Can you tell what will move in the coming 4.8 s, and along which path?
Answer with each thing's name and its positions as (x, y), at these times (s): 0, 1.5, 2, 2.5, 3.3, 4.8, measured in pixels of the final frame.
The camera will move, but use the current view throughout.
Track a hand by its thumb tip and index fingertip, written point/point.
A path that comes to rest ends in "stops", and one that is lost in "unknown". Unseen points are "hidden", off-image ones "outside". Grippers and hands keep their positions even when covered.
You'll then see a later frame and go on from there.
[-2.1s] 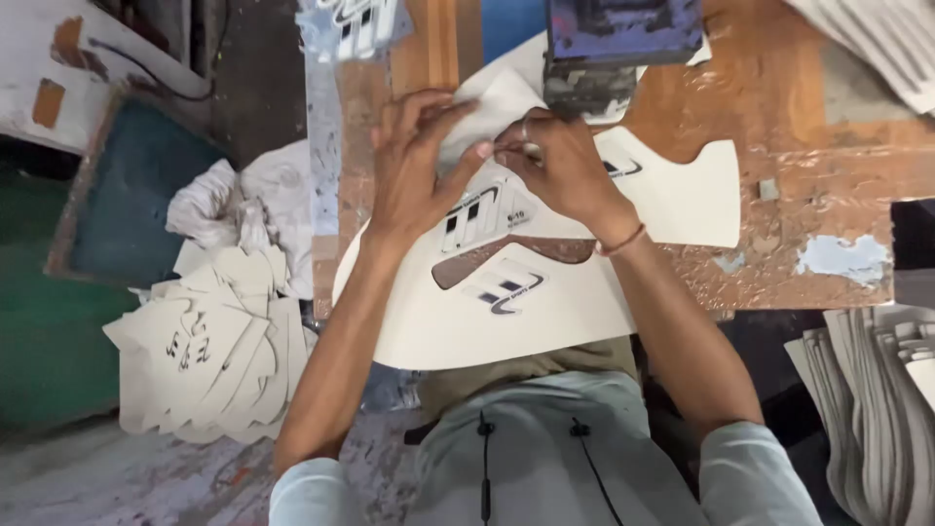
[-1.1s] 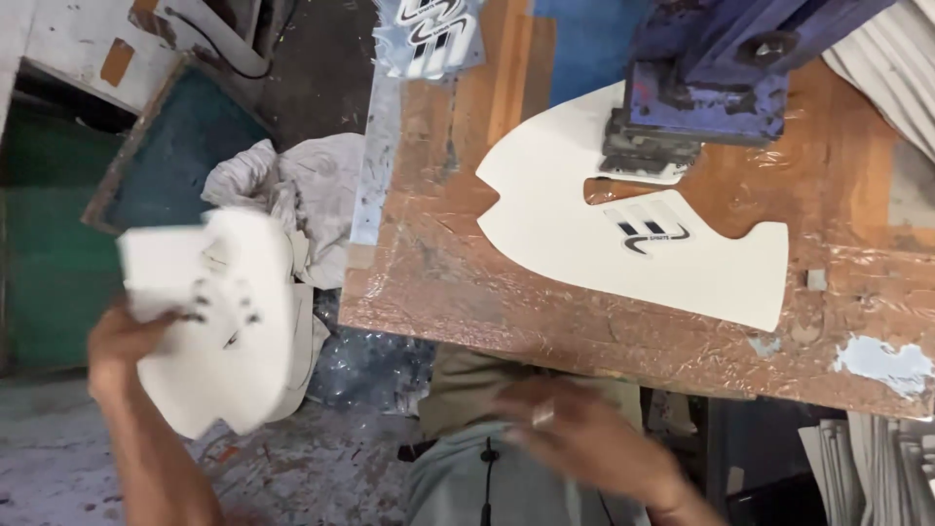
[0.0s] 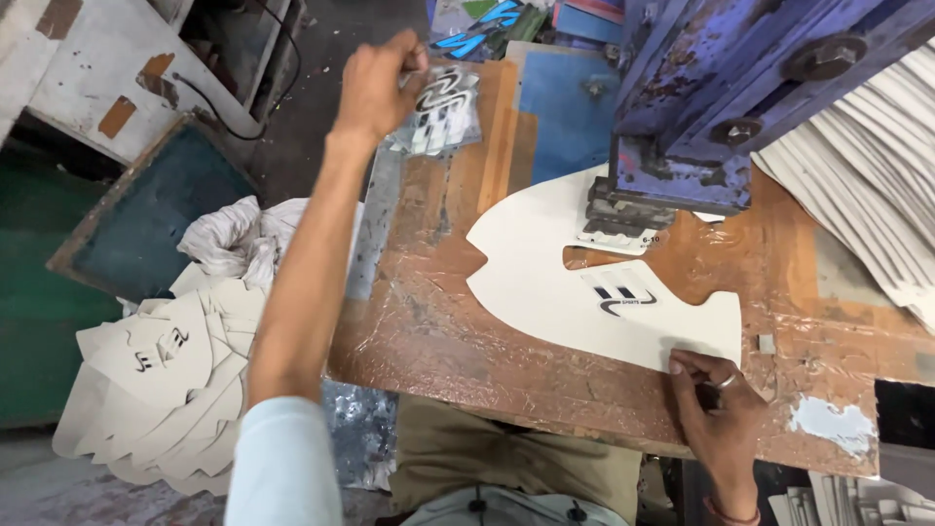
white shoe upper with logo: (570, 289) (400, 339) (391, 353) (377, 352) (367, 332) (367, 332)
white shoe upper with logo: hidden hidden hidden hidden (594, 315) (580, 270)
clear logo transfer sheet: hidden (421, 273) (397, 276) stops
clear logo transfer sheet: (441, 105) (900, 425) (900, 425) (900, 425) (900, 425) (641, 256)
left hand: (423, 77)/(417, 63) (414, 266)/(384, 214) (553, 341)/(555, 279) (571, 386)/(579, 331) (578, 286)/(558, 195) (591, 294)/(593, 235)

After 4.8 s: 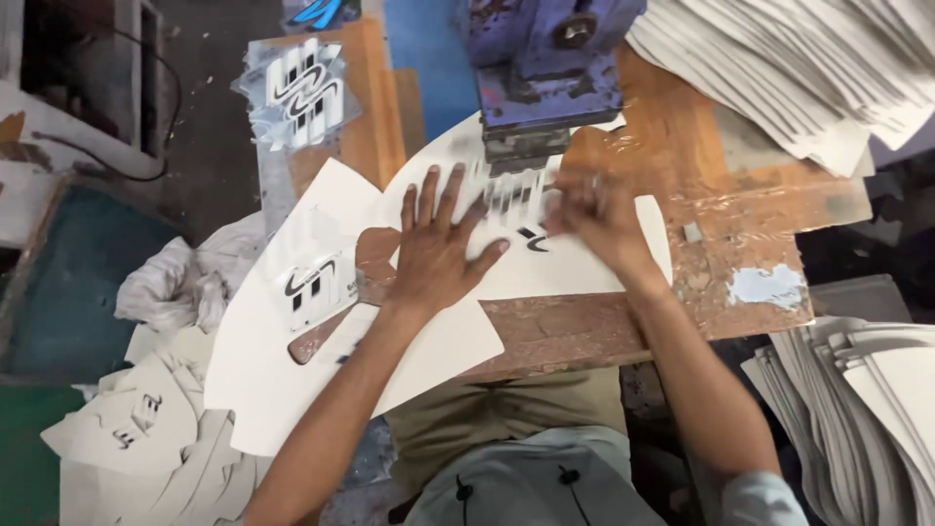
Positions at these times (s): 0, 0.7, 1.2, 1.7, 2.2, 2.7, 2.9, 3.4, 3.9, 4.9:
white shoe upper with logo: (292, 358) (292, 358) (292, 358) (304, 344) (369, 369) (375, 323) (381, 328) (142, 456) (208, 376) (208, 376)
white shoe upper with logo: (489, 226) (486, 232) (486, 229) (564, 243) (564, 243) (564, 243) (564, 243) (564, 243) (564, 243) (466, 237)
clear logo transfer sheet: (314, 282) (314, 282) (314, 282) (358, 286) (408, 290) (559, 387) (631, 397) hidden hidden hidden
clear logo transfer sheet: (514, 197) (522, 177) (528, 178) hidden hidden hidden hidden hidden hidden hidden
clear logo transfer sheet: hidden hidden hidden hidden hidden hidden hidden hidden (314, 97) (688, 270)
left hand: (505, 246)/(487, 189) (504, 242)/(472, 179) (504, 243)/(475, 180) (369, 221)/(328, 192) (394, 260)/(366, 222) (417, 224)/(427, 207) (412, 258)/(377, 200) (106, 378)/outside (297, 105)/(263, 69) (431, 166)/(391, 145)
right hand: (558, 205)/(555, 178) (554, 172)/(559, 152) (555, 175)/(557, 159) (578, 211)/(578, 187) (430, 277)/(427, 218) (586, 392)/(577, 380) (657, 389)/(649, 379) (536, 356)/(533, 347) (588, 288)/(592, 278) (689, 260)/(716, 258)

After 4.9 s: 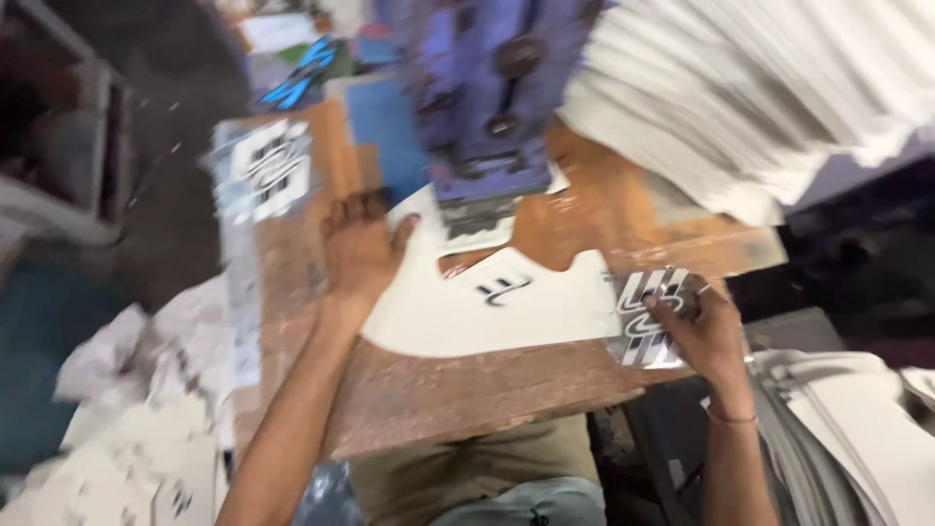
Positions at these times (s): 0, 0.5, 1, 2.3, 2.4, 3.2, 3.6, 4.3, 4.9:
white shoe upper with logo: (446, 285) (372, 324) (304, 371) (268, 394) (268, 394) (268, 394) (268, 394) (268, 394) (283, 409)
clear logo transfer sheet: hidden (364, 243) (292, 287) (286, 312) (286, 312) (286, 312) (286, 312) (286, 312) (277, 323)
clear logo transfer sheet: (653, 314) (688, 305) (688, 305) (688, 305) (688, 305) (496, 232) (490, 224) (489, 231) hidden
left hand: (414, 220)/(376, 201) (334, 248)/(312, 233) (367, 307)/(323, 246) (470, 239)/(441, 196) (468, 251)/(449, 210) (476, 286)/(440, 227) (472, 275)/(448, 226) (471, 277)/(449, 225) (269, 302)/(196, 261)

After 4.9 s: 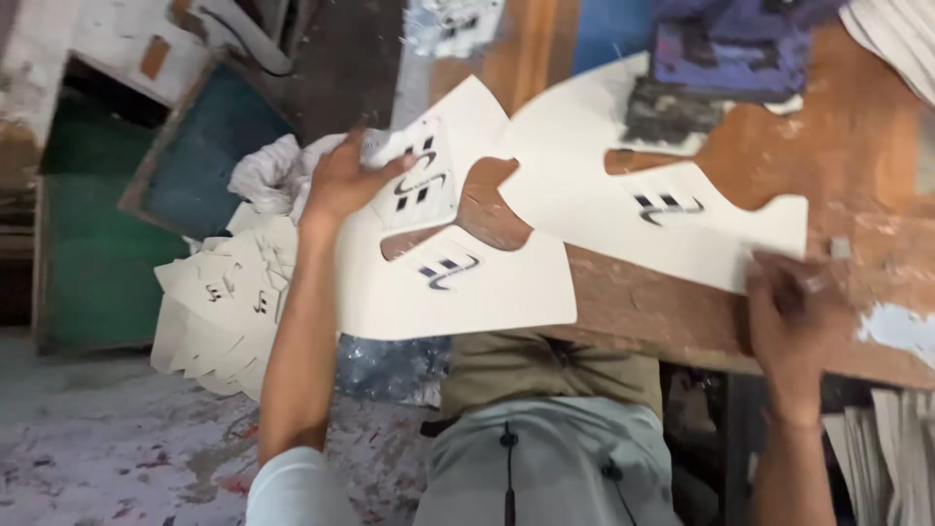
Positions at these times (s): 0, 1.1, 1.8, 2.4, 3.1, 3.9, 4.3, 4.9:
white shoe upper with logo: (402, 263) (569, 255) (479, 280) (234, 309) stops
white shoe upper with logo: (606, 183) (606, 183) (606, 183) (606, 183) (470, 246) (412, 251) stops
clear logo transfer sheet: (416, 178) (647, 195) (868, 263) (888, 277) outside outside stops
clear logo transfer sheet: hidden hidden hidden hidden (480, 154) (435, 172) stops
left hand: (413, 154)/(359, 87) (470, 352)/(465, 350) (462, 271)/(414, 167) (494, 156)/(462, 87) (453, 163)/(427, 157) (489, 174)/(609, 139) (741, 324)/(735, 288) (717, 316)/(728, 289)
right hand: (763, 271)/(767, 266) (617, 201)/(609, 162) (903, 296)/(911, 268) outside (863, 277)/(866, 296) (812, 313)/(756, 284) (762, 291)/(706, 287) (722, 288)/(696, 278)

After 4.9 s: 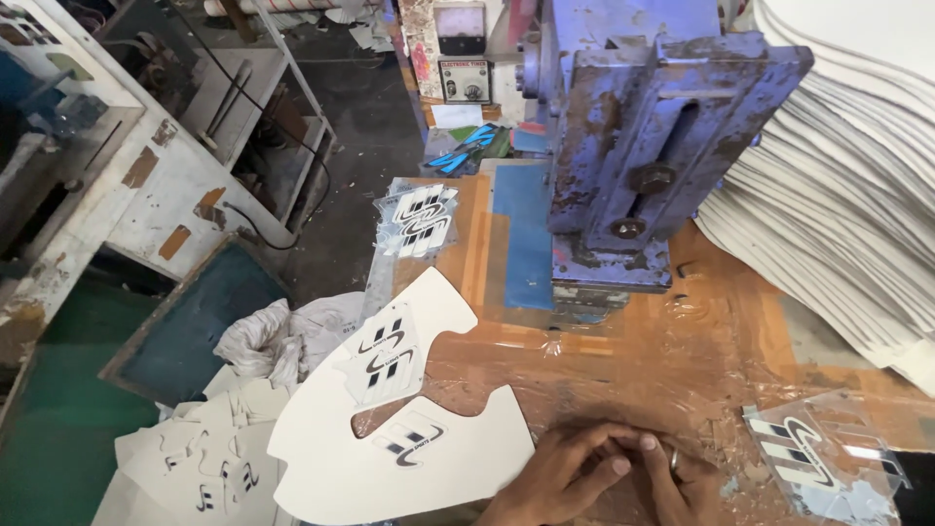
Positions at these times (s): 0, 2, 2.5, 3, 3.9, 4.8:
white shoe upper with logo: hidden hidden (553, 413) (555, 367) (544, 350) (532, 356)
clear logo transfer sheet: (801, 450) (801, 450) (801, 450) (801, 450) (848, 466) (548, 339)
left hand: (628, 465)/(637, 439) (602, 460)/(607, 425) (511, 360)/(514, 306) (549, 345)/(516, 274) (550, 377)/(545, 321) (533, 365)/(545, 323)

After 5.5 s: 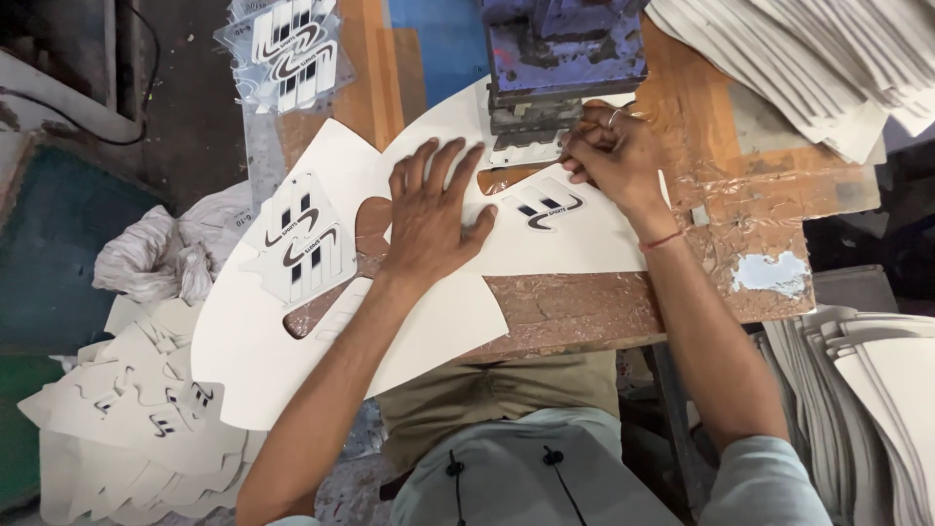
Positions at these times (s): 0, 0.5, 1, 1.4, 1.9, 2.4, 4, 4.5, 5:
white shoe upper with logo: (285, 329) (285, 329) (285, 329) (285, 329) (361, 360) (442, 319) (145, 376) stops
white shoe upper with logo: (482, 205) (486, 200) (492, 198) (493, 201) (483, 216) (483, 216) (483, 216) (397, 287) (331, 299)
clear logo transfer sheet: (533, 146) (527, 149) (533, 151) hidden hidden hidden hidden (382, 212) hidden
clear logo transfer sheet: (302, 241) (302, 241) (302, 241) (302, 241) (329, 302) (438, 220) hidden (746, 249) (772, 257)
left hand: (489, 211)/(475, 149) (491, 209)/(482, 145) (490, 214)/(483, 150) (470, 211)/(459, 150) (282, 310)/(247, 290) (430, 201)/(402, 183) (399, 126)/(371, 95) (349, 212)/(318, 183) (393, 260)/(355, 200)
right hand: (567, 140)/(571, 125) (566, 142)/(569, 123) (568, 145)/(570, 124) (576, 153)/(580, 122) (570, 296)/(580, 286) (489, 207)/(462, 165) unknown

